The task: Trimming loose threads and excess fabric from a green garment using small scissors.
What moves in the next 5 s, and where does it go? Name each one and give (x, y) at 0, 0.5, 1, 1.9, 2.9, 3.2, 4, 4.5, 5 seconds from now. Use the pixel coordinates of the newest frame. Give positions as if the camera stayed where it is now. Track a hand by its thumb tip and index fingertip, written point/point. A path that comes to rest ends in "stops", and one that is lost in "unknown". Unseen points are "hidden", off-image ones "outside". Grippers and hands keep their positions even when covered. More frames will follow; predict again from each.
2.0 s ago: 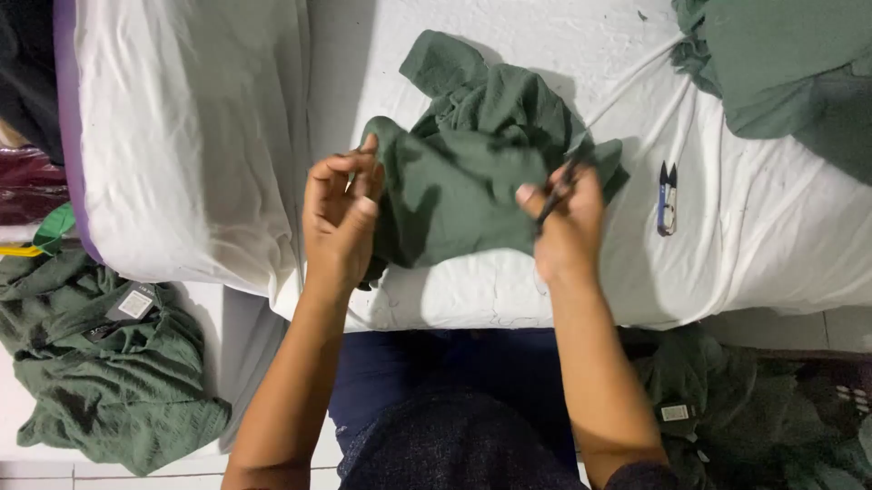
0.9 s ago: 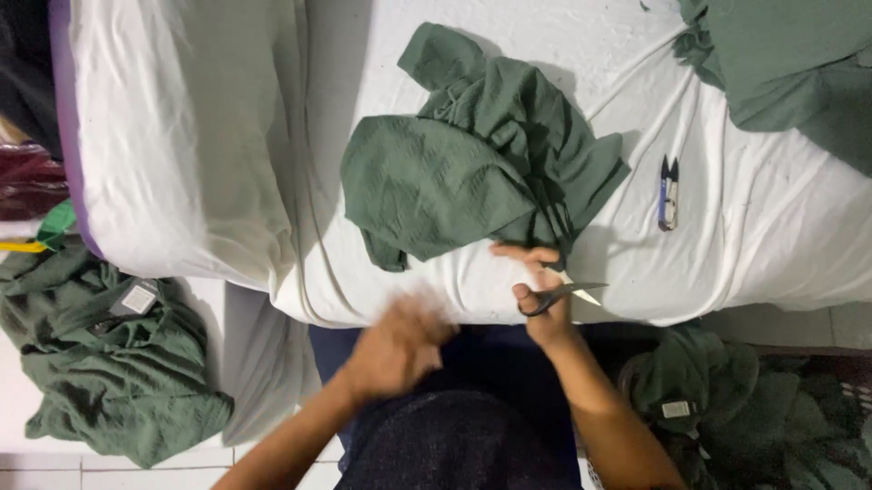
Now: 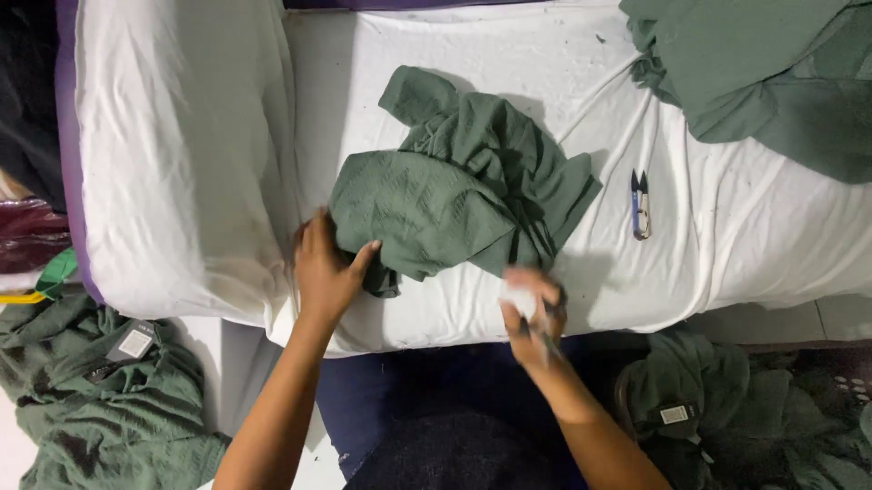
dark green garment: (456, 188) (417, 176) (459, 177) (458, 183) (470, 168) (423, 127) (416, 178) (429, 181) (427, 183)
black-handled scissors: (541, 331) (607, 154) (502, 232) (563, 205) (506, 225) (516, 151) (584, 235) (631, 232) (617, 225)
left hand: (378, 242)/(327, 210) (270, 179)/(282, 165) (358, 219)/(358, 196) (388, 280)/(393, 250) (386, 184)/(384, 175) (308, 127)/(303, 109) (351, 236)/(346, 222) (324, 199)/(326, 211) (298, 190)/(302, 202)
right hand: (495, 297)/(513, 284) (539, 148)/(582, 139) (456, 240)/(496, 220) (545, 204)/(570, 201) (473, 224)/(500, 213) (479, 148)/(500, 135) (547, 229)/(586, 223) (586, 214)/(625, 218) (577, 232)/(602, 222)

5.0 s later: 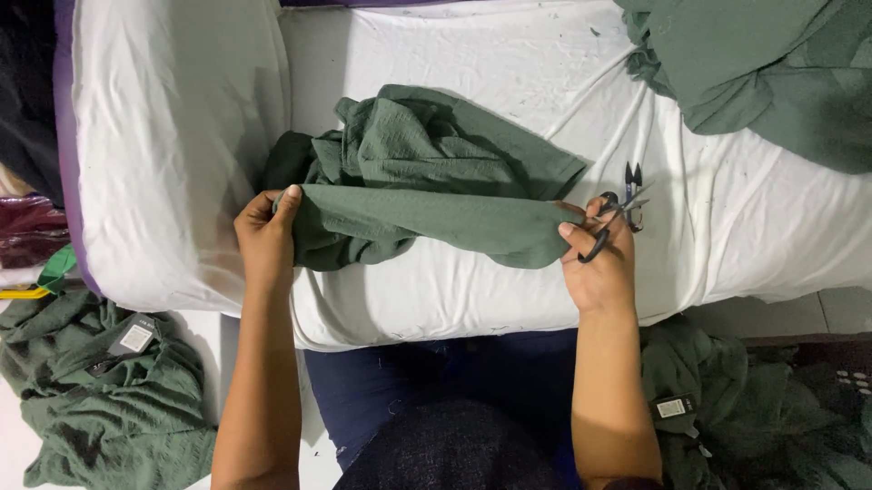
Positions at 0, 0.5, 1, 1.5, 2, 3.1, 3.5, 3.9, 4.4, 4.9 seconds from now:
dark green garment: (420, 180) (418, 181) (410, 184) (404, 195) (418, 215) (416, 199) (418, 203) (411, 200) (403, 188) (409, 197)
black-handled scissors: (609, 220) (606, 227) (472, 299) (476, 227) (657, 245) (507, 211) (555, 232) (541, 214) (467, 251) (459, 242)
left hand: (292, 187)/(297, 200) (396, 276)/(404, 260) (441, 306)/(433, 241) (369, 315)/(371, 260) (367, 319)/(369, 284) (419, 313)/(380, 225) (378, 241)/(387, 226) (381, 271)/(389, 258) (405, 270)/(404, 278) (376, 256)/(381, 225)
right hand: (570, 228)/(595, 217) (568, 224)/(596, 219) (420, 305)/(455, 288) (471, 240)/(479, 223) (603, 222)/(646, 227) (497, 218)/(508, 200) (494, 254)/(542, 213) (501, 208)/(531, 200) (429, 273)/(464, 240) (453, 264)/(456, 227)

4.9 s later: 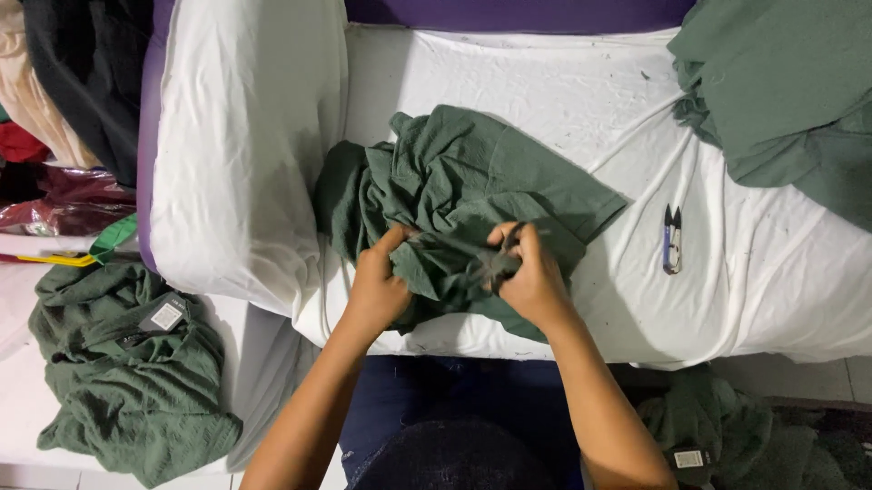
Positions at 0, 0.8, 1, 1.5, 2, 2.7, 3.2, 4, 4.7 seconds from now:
dark green garment: (456, 211) (463, 215) (462, 216) (462, 217) (464, 220) (479, 245) (477, 254) (478, 262) (469, 247)
black-handled scissors: (497, 261) (610, 254) (546, 252) (567, 221) (510, 234) (513, 235) (523, 273) (531, 233) (557, 199)
left hand: (419, 264)/(428, 235) (410, 263)/(440, 224) (430, 251)/(439, 234) (410, 268)/(428, 231) (466, 285)/(466, 251) (455, 292)/(466, 264) (428, 240)/(432, 221) (454, 293)/(467, 261) (421, 192)/(418, 191)
right hand: (488, 282)/(497, 246) (566, 229)/(604, 244) (498, 254)/(539, 239) (524, 227)/(553, 218) (499, 246)/(509, 230) (514, 251)/(525, 223) (541, 302)/(535, 260) (521, 254)/(534, 226) (541, 215)/(575, 186)

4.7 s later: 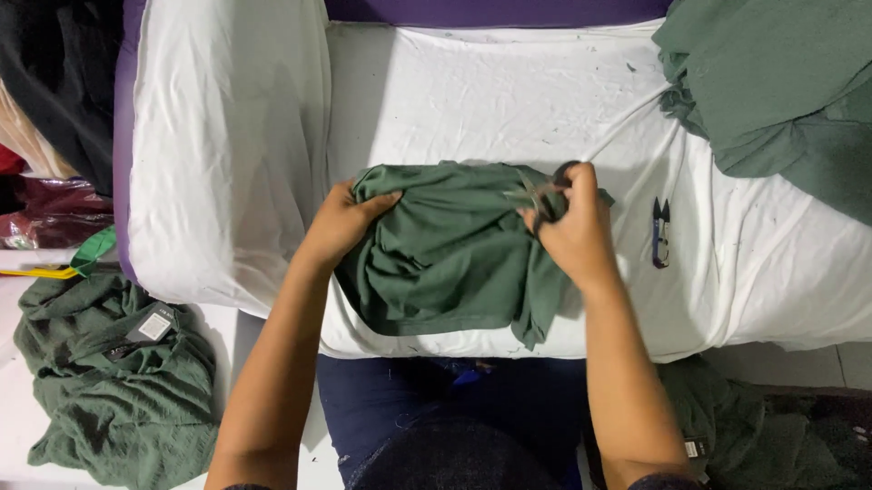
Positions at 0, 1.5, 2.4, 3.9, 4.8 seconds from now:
dark green garment: (456, 248) (438, 247) (447, 246) (446, 246) (455, 238)
black-handled scissors: (542, 196) (548, 219) (464, 228) (522, 237) (466, 245)
left hand: (405, 195)/(402, 193) (383, 250)/(387, 231) (408, 222)/(409, 222) (376, 218)/(344, 202) (367, 217)/(385, 219)
right hand: (527, 212)/(560, 183) (514, 209)/(543, 201) (457, 249)/(484, 220) (491, 224)/(517, 219) (454, 251)/(483, 232)

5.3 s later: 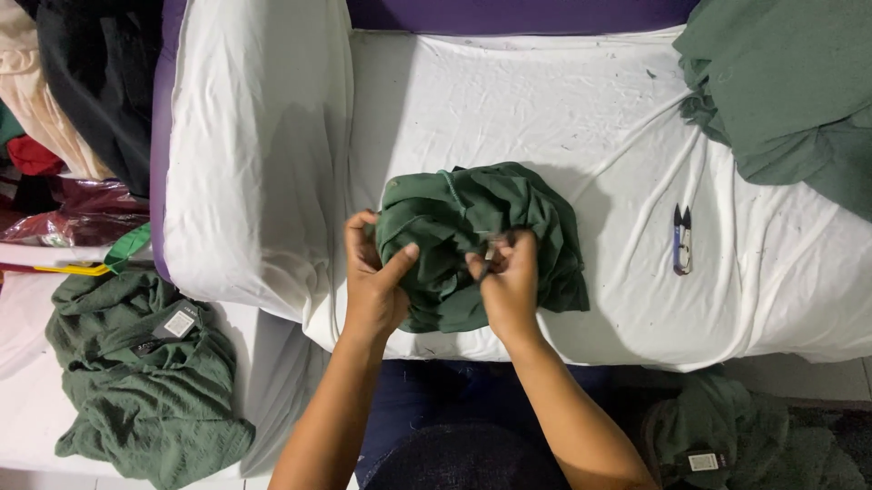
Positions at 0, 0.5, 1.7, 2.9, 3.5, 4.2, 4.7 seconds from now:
dark green garment: (474, 242) (470, 238) (476, 241) (450, 252) (463, 253) (462, 257) (471, 268)
black-handled scissors: (493, 255) (512, 269) (494, 281) (576, 247) (510, 270) (528, 246) (655, 248)
left hand: (412, 244)/(373, 219) (448, 268)/(446, 258) (393, 236)/(406, 240) (254, 238)/(271, 244) (381, 243)/(357, 212) (424, 240)/(407, 217) (399, 267)/(399, 254)
right hand: (465, 252)/(493, 241) (475, 256)/(512, 252) (442, 291)/(492, 272) (546, 231)/(587, 239) (489, 273)/(514, 253) (523, 261)/(543, 241) (618, 226)/(651, 241)

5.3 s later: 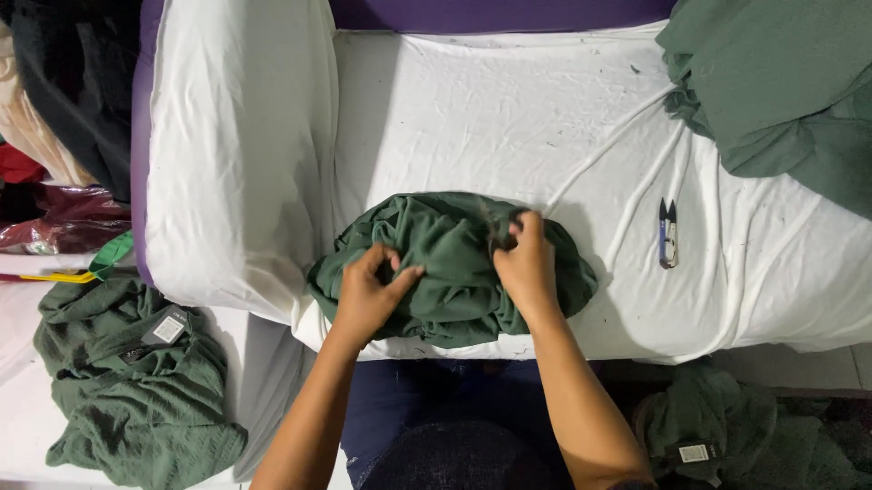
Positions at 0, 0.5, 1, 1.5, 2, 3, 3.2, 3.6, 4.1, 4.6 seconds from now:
dark green garment: (450, 269) (451, 215) (442, 234) (438, 230) (439, 234) (438, 227) stops
black-handled scissors: (503, 231) (583, 223) (578, 263) (539, 228) (580, 220) (575, 225) (556, 230) (518, 234) (554, 225) (503, 229)
left hand: (417, 271)/(397, 271) (404, 270)/(376, 279) (407, 260)/(382, 254) (359, 187)/(378, 193) (350, 181)/(368, 190) (417, 222)/(425, 212) (403, 190)/(406, 172) (479, 235)/(432, 167) (392, 232)/(395, 181) (497, 307)/(515, 310)
right hand: (499, 247)/(514, 225) (547, 206)/(583, 209) (550, 241)/(577, 252) (506, 219)/(543, 208) (546, 210)/(588, 209) (555, 211)/(587, 214) (533, 215)/(568, 220) (498, 231)/(533, 217) (522, 217)/(560, 215) (487, 239)/(518, 215)

